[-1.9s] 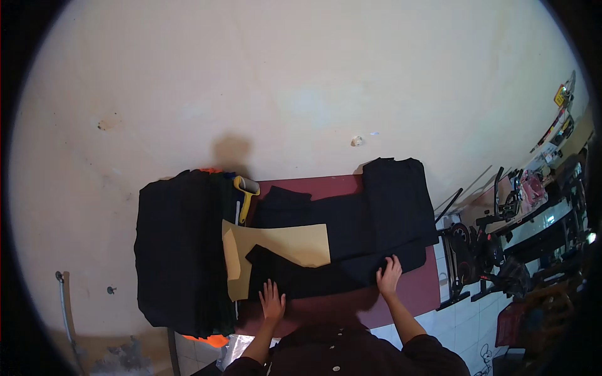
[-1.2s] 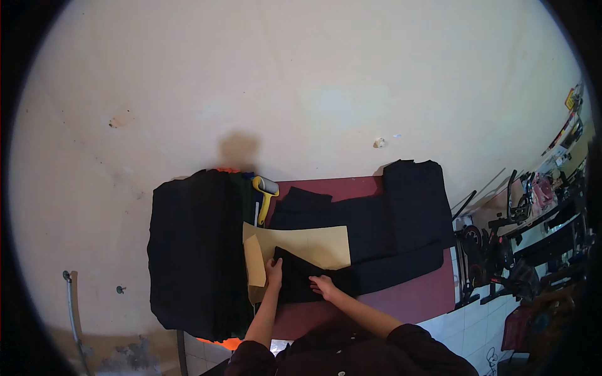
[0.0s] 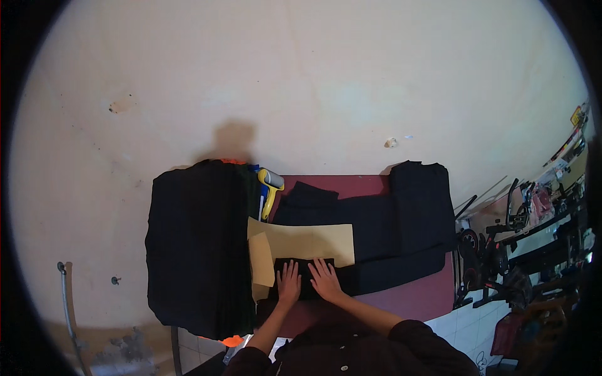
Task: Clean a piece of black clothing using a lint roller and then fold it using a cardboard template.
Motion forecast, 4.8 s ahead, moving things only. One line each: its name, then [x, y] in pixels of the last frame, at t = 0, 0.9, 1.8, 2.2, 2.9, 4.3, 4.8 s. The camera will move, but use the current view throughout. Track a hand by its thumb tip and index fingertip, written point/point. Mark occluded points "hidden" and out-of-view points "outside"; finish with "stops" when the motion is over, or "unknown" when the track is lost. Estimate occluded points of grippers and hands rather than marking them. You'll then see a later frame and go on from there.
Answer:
left hand: [300, 276]/[295, 263] [307, 271]/[303, 257] [297, 205]/[287, 197] [288, 187]/[285, 186] [281, 278]/[284, 274] [316, 246]/[310, 229] [327, 251]/[318, 232]
right hand: [314, 279]/[314, 263] [321, 277]/[319, 261] [419, 194]/[416, 187] [422, 192]/[422, 192] [436, 230]/[435, 224] [418, 219]/[425, 207] [419, 223]/[433, 210]

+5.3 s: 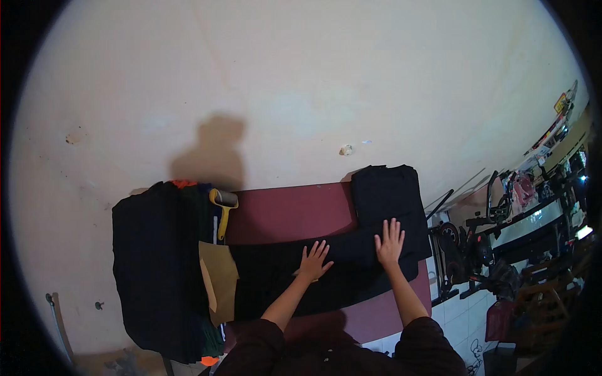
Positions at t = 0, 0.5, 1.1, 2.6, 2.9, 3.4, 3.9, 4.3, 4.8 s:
left hand: [333, 263]/[328, 245] [324, 269]/[318, 250] [268, 304]/[255, 286] [255, 298]/[255, 293] [247, 264]/[246, 261] [254, 266]/[247, 257] [263, 280]/[256, 267] [262, 280]/[255, 267] [326, 267]/[325, 253]
right hand: [379, 235]/[389, 220] [388, 234]/[399, 220] [281, 274]/[275, 258] [301, 287]/[301, 282] [293, 262]/[296, 258] [288, 266]/[292, 254] [278, 281]/[279, 263] [304, 273]/[306, 258] [409, 276]/[418, 272]

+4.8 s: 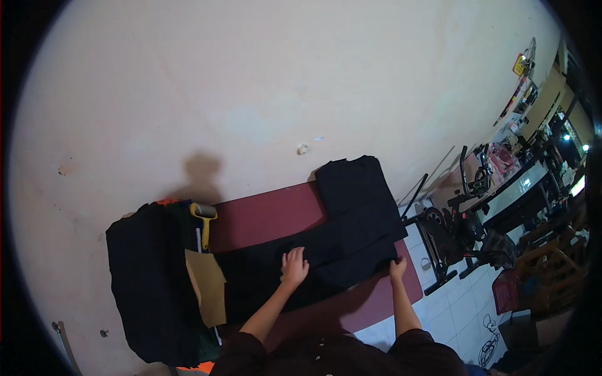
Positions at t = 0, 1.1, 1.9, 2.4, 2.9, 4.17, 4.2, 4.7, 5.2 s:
black shirt: [310, 267] [312, 266] [267, 278] [264, 277] stops
left hand: [303, 262]/[300, 249] [360, 213]/[362, 207] [219, 255]/[222, 254] [225, 261]/[218, 258] [236, 267]/[226, 257] [222, 271]/[220, 275] [221, 272]/[218, 274] [230, 271]/[224, 260] [247, 286]/[237, 274]
right hand: [391, 260]/[399, 255] [386, 262]/[387, 259] [245, 319]/[243, 311] [244, 324]/[243, 318] [259, 289]/[255, 281] [294, 255]/[296, 241] [293, 255]/[295, 241] [283, 254]/[286, 238] [284, 276]/[286, 259]

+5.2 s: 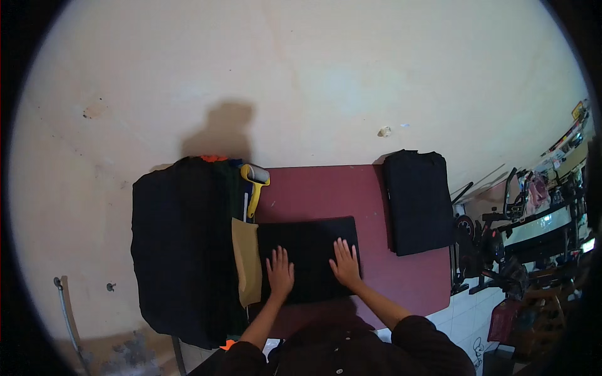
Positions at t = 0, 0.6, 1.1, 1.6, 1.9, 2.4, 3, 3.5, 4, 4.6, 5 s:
black shirt: [309, 260] [309, 260] [309, 260] [309, 260] [309, 260] [309, 260] [309, 260] [309, 260] [306, 258] [307, 264] [329, 263]
tan cardboard folding template: [246, 259] [246, 259] [246, 259] [249, 259] [244, 264] [241, 259] [238, 254] [248, 247] [240, 257] [231, 267] [233, 268]
left hand: [288, 263]/[280, 249] [286, 282]/[277, 268] [282, 290]/[272, 277] [305, 281]/[294, 265] [300, 274]/[288, 258] [301, 275]/[286, 258] [258, 304]/[238, 302] [251, 278]/[231, 266] [227, 269]/[228, 271] [207, 276]/[206, 276] [193, 277]/[193, 280]
right hand: [331, 259]/[338, 242] [341, 278]/[346, 260] [340, 283]/[346, 266] [237, 277]/[243, 278] [240, 277]/[242, 281] [234, 275]/[236, 273] [228, 279]/[230, 269] [331, 255]/[335, 247] [350, 243]/[354, 248] [352, 246]/[355, 250] [372, 245]/[375, 248]

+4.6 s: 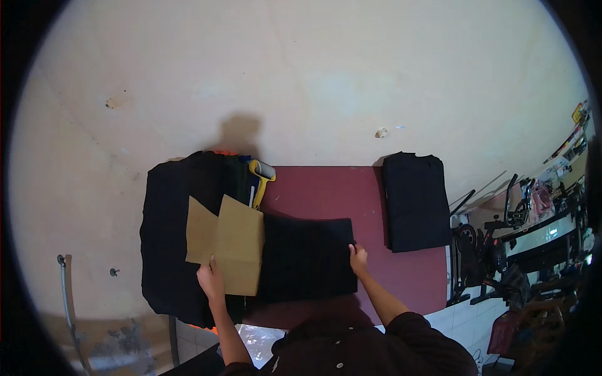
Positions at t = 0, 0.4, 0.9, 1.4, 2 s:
black shirt: [308, 258] [328, 258] stops
tan cardboard folding template: [235, 246] [236, 247] [207, 253] [187, 213] [307, 151]
left hand: [212, 256]/[211, 257] [198, 254]/[198, 259] [146, 278]/[150, 279] [128, 259]/[143, 277] [251, 160]/[247, 157]
right hand: [351, 243]/[354, 248] [371, 243]/[374, 247] [371, 244]/[376, 244] [343, 222]/[350, 208] [396, 168]/[393, 168]

